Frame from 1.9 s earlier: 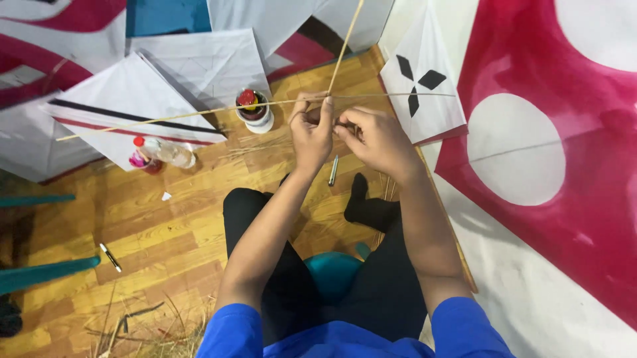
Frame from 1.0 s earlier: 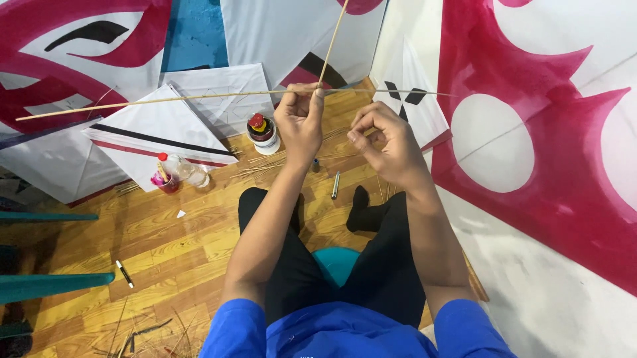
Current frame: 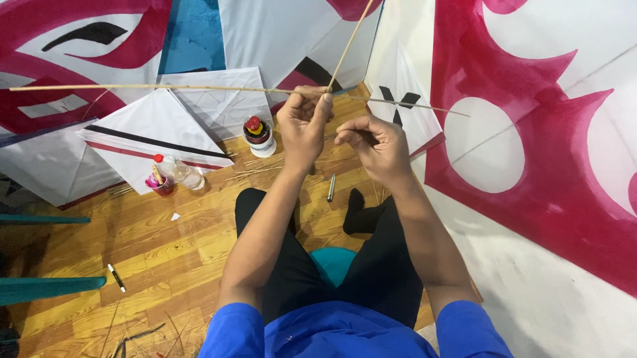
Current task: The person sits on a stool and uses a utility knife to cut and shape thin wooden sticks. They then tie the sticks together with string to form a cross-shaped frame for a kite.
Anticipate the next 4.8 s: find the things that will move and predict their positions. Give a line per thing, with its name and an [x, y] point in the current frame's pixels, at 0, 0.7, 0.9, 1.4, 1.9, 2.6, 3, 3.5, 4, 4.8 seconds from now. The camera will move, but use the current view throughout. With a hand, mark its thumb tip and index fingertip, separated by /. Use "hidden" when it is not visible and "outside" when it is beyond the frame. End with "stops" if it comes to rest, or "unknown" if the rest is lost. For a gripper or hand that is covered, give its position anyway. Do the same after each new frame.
crossed bamboo stick kite frame: [327, 92] [345, 79] [349, 77] [352, 91] [355, 100] [356, 104] [355, 101] [357, 101] [328, 89] [278, 95]
left hand: [327, 94]/[327, 89] [345, 83]/[344, 75] [348, 80]/[345, 78] [352, 98]/[348, 94] [356, 108]/[354, 104] [354, 114]/[355, 111] [348, 111]/[357, 108] [352, 110]/[357, 114] [324, 95]/[327, 103] [276, 97]/[277, 108]
right hand: [339, 132]/[341, 134] [392, 99]/[382, 98] [386, 95]/[382, 93] [371, 95]/[369, 95] [360, 101]/[361, 104] [361, 104]/[364, 108] [360, 103]/[366, 103] [358, 106]/[366, 102] [381, 109]/[379, 109] [421, 53]/[424, 54]

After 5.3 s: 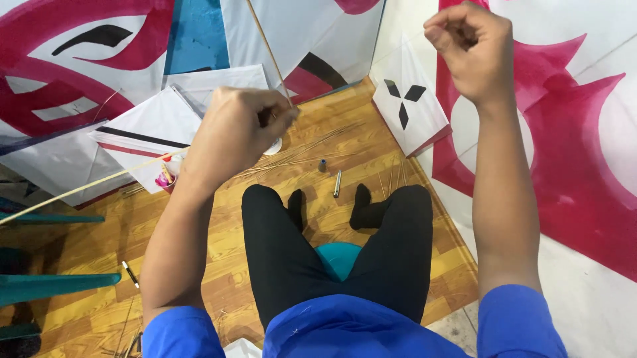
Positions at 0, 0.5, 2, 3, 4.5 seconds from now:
crossed bamboo stick kite frame: [293, 108] [305, 107] [310, 118] [345, 158] [343, 171]
left hand: [291, 111]/[291, 124] [308, 111]/[308, 113] [311, 119]/[311, 122] [343, 162]/[343, 157] [342, 173]/[338, 172]
right hand: [425, 27]/[428, 27] [348, 96]/[350, 99] [433, 114]/[433, 114] [354, 109]/[351, 103] [391, 67]/[392, 62]

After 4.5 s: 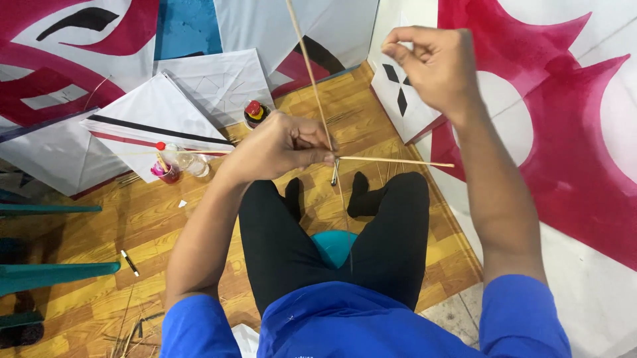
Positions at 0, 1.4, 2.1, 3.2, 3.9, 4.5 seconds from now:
crossed bamboo stick kite frame: [335, 157] [317, 107] [320, 143] [293, 91] [330, 134] [323, 81]
left hand: [334, 159]/[330, 159] [312, 108]/[311, 100] [320, 144]/[318, 137] [288, 89]/[290, 84] [329, 135]/[337, 117] [320, 79]/[324, 56]
right hand: [385, 47]/[387, 42] [329, 200]/[327, 200] [422, 79]/[427, 70] [321, 175]/[318, 176] [403, 36]/[408, 31] [326, 117]/[325, 118]

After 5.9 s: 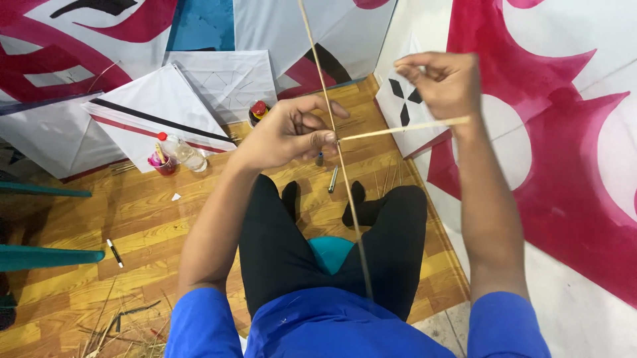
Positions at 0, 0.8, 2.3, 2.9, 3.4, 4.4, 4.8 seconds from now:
crossed bamboo stick kite frame: [337, 140] [319, 100] [313, 94] [304, 97] [304, 104] [314, 125] [306, 120]
left hand: [334, 139]/[347, 116] [315, 102]/[321, 89] [311, 99]/[305, 83] [300, 101]/[308, 89] [305, 110]/[295, 102] [308, 126]/[309, 119] [303, 121]/[304, 116]
right hand: [398, 69]/[398, 65] [356, 153]/[355, 153] [356, 160]/[353, 156] [334, 171]/[344, 157] [396, 129]/[375, 153] [406, 151]/[396, 155] [396, 173]/[394, 167]

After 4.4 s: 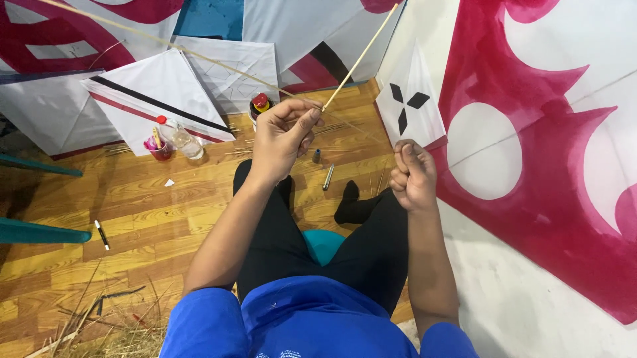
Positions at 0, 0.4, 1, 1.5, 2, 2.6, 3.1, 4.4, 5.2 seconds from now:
crossed bamboo stick kite frame: [322, 110] [315, 105] [330, 123] [341, 133] [356, 146] [322, 87] [307, 89] [339, 114] [314, 89]
left hand: [317, 111]/[318, 105] [311, 107]/[313, 102] [327, 124]/[330, 120] [339, 133]/[340, 123] [356, 144]/[359, 137] [319, 88]/[317, 81] [305, 87]/[305, 83] [335, 117]/[341, 96] [311, 92]/[311, 84]
right hand: [407, 146]/[397, 150] [397, 165]/[396, 159] [466, 90]/[470, 89] [444, 38]/[446, 39] [377, 67]/[378, 66] [332, 156]/[330, 160] [394, 161]/[389, 157] [340, 119]/[337, 118] [373, 166]/[368, 163]

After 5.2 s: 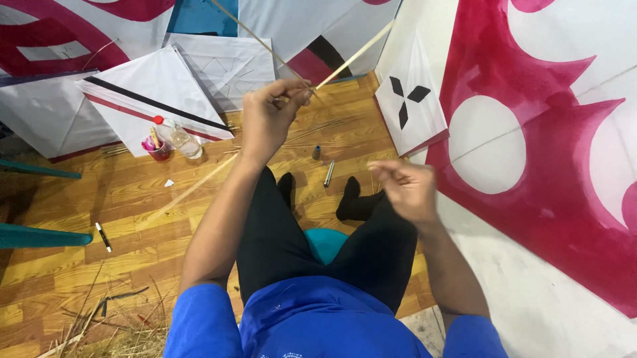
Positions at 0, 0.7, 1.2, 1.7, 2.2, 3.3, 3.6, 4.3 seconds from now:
crossed bamboo stick kite frame: [314, 91] [340, 143] [355, 125] [333, 90] [322, 93] [326, 133] [344, 153] [307, 79]
left hand: [310, 93]/[310, 85] [340, 145]/[332, 146] [349, 129]/[358, 108] [329, 92]/[329, 74] [315, 97]/[320, 80] [318, 133]/[330, 116] [342, 153]/[356, 134] [304, 82]/[304, 67]
right hand: [375, 168]/[371, 165] [431, 62]/[433, 59] [361, 105]/[356, 102] [337, 177]/[335, 181] [406, 152]/[399, 152] [442, 64]/[438, 63] [402, 63]/[400, 62] [331, 164]/[326, 161]

